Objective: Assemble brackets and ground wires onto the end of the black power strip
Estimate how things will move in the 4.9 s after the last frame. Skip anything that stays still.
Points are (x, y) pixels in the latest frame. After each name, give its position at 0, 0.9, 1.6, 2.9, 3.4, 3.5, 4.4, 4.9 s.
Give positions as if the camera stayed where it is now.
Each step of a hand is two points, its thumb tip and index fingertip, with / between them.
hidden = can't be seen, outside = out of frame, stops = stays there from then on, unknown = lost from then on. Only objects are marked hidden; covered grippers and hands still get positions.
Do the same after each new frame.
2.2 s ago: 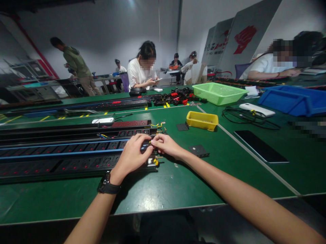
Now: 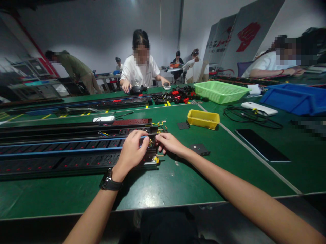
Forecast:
black metal end bracket: (200, 149) hidden hidden (195, 150) (178, 152) (169, 152) (160, 157) (159, 161)
left hand: (147, 137)/(149, 136) (149, 145)/(150, 141) (158, 166)/(154, 159) (157, 167)/(156, 162) (156, 167)/(157, 159) (156, 168)/(157, 160) (157, 169)/(158, 160) (153, 172)/(158, 161)
right hand: (154, 136)/(156, 142) (175, 129)/(175, 135) (194, 150)/(196, 152) (198, 155)/(193, 152) (178, 155)/(176, 156) (170, 157)/(169, 156) (160, 166)/(157, 157) (164, 169)/(156, 153)

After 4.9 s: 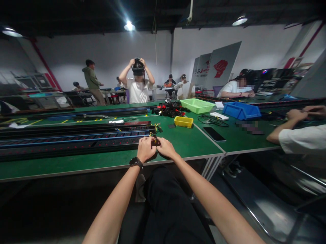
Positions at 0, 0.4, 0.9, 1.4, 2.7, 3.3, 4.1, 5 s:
left hand: (153, 146)/(156, 141) (154, 146)/(156, 141) (153, 145)/(155, 140) (152, 144)/(154, 140) (153, 140)/(152, 136) (152, 139)/(151, 135) stops
right hand: (159, 146)/(154, 138) (159, 146)/(155, 138) (159, 146)/(155, 138) (162, 143)/(159, 137) (173, 127)/(171, 125) (168, 124)/(166, 126) (163, 123)/(164, 122) (173, 127)/(174, 128)

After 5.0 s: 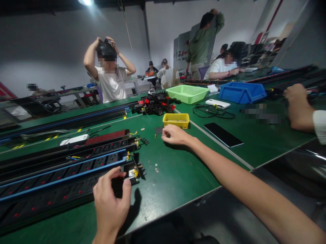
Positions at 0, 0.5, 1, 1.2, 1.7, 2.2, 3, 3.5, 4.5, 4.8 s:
left hand: (126, 178)/(120, 169) (126, 178)/(120, 168) (126, 177)/(120, 169) (126, 177)/(120, 168) (126, 177)/(120, 168) (126, 178)/(120, 168) (125, 177)/(120, 168) (126, 177)/(120, 169) (125, 178)/(121, 169) (134, 183)/(132, 174)
right hand: (164, 136)/(164, 137) (155, 142)/(157, 141) (158, 139)/(153, 139) (162, 130)/(159, 131) (163, 133)/(161, 133) (163, 135)/(162, 135) (166, 137)/(165, 138) (176, 135)/(165, 132) (170, 138)/(170, 138) (166, 137)/(168, 140)

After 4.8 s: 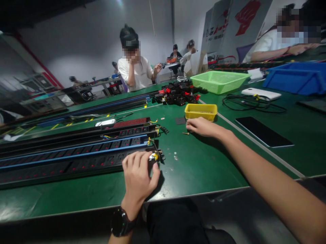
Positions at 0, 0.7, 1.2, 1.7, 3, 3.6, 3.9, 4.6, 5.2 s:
short yellow-green ground wire: (186, 134) (186, 134) (186, 134) (186, 134) (185, 133) (185, 135) (183, 135) (145, 163) (149, 162)
left hand: (154, 163)/(153, 155) (159, 171)/(159, 171) (146, 173)/(147, 187) (147, 168)/(149, 181) (144, 167)/(147, 178) (144, 166)/(147, 178) (143, 165)/(146, 178) (152, 170)/(149, 161) (151, 169)/(155, 167)
right hand: (187, 127)/(188, 131) (186, 131)/(187, 128) (187, 130)/(186, 128) (187, 130)/(184, 131) (190, 134)/(183, 133) (188, 137)/(184, 135) (186, 135)/(183, 137) (145, 165)/(147, 161) (153, 159)/(151, 155)

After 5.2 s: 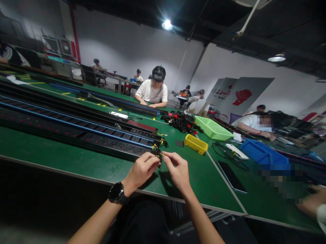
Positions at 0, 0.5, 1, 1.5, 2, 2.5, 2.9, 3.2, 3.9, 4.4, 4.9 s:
short yellow-green ground wire: (162, 157) (160, 159) (159, 163) (162, 166) (166, 174) (174, 171) (172, 132) (162, 132) (162, 134) stops
left hand: (158, 163)/(161, 163) (158, 163)/(159, 160) (158, 163)/(156, 162) (161, 167)/(160, 167) (159, 170)/(160, 171) (161, 169)/(163, 163) (160, 166)/(163, 163) (159, 166)/(163, 162) (160, 166)/(163, 165) stops
right hand: (164, 156)/(161, 154) (164, 161)/(159, 160) (163, 166)/(159, 165) (163, 168)/(159, 168) (159, 172)/(160, 174) (174, 157)/(171, 162) (169, 125)/(169, 129) (161, 128)/(161, 130) (162, 130)/(162, 132) (161, 131)/(163, 133) (163, 134)/(164, 134)

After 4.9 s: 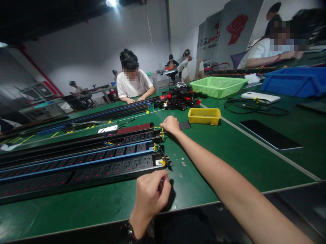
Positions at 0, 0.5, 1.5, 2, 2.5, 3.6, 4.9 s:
black metal end bracket: hidden hidden hidden hidden (168, 136) (180, 128) (165, 124)
left hand: (166, 178)/(170, 176) (166, 178)/(170, 177) (166, 178)/(171, 177) (164, 177)/(168, 177) (163, 177)/(167, 178) (162, 178)/(166, 178) (161, 123)/(160, 125)
right hand: (161, 126)/(162, 125) (161, 126)/(162, 126) (160, 125)/(159, 126) (164, 122)/(162, 127) (171, 133)/(169, 131) (181, 129)/(182, 133) (166, 126)/(166, 126)

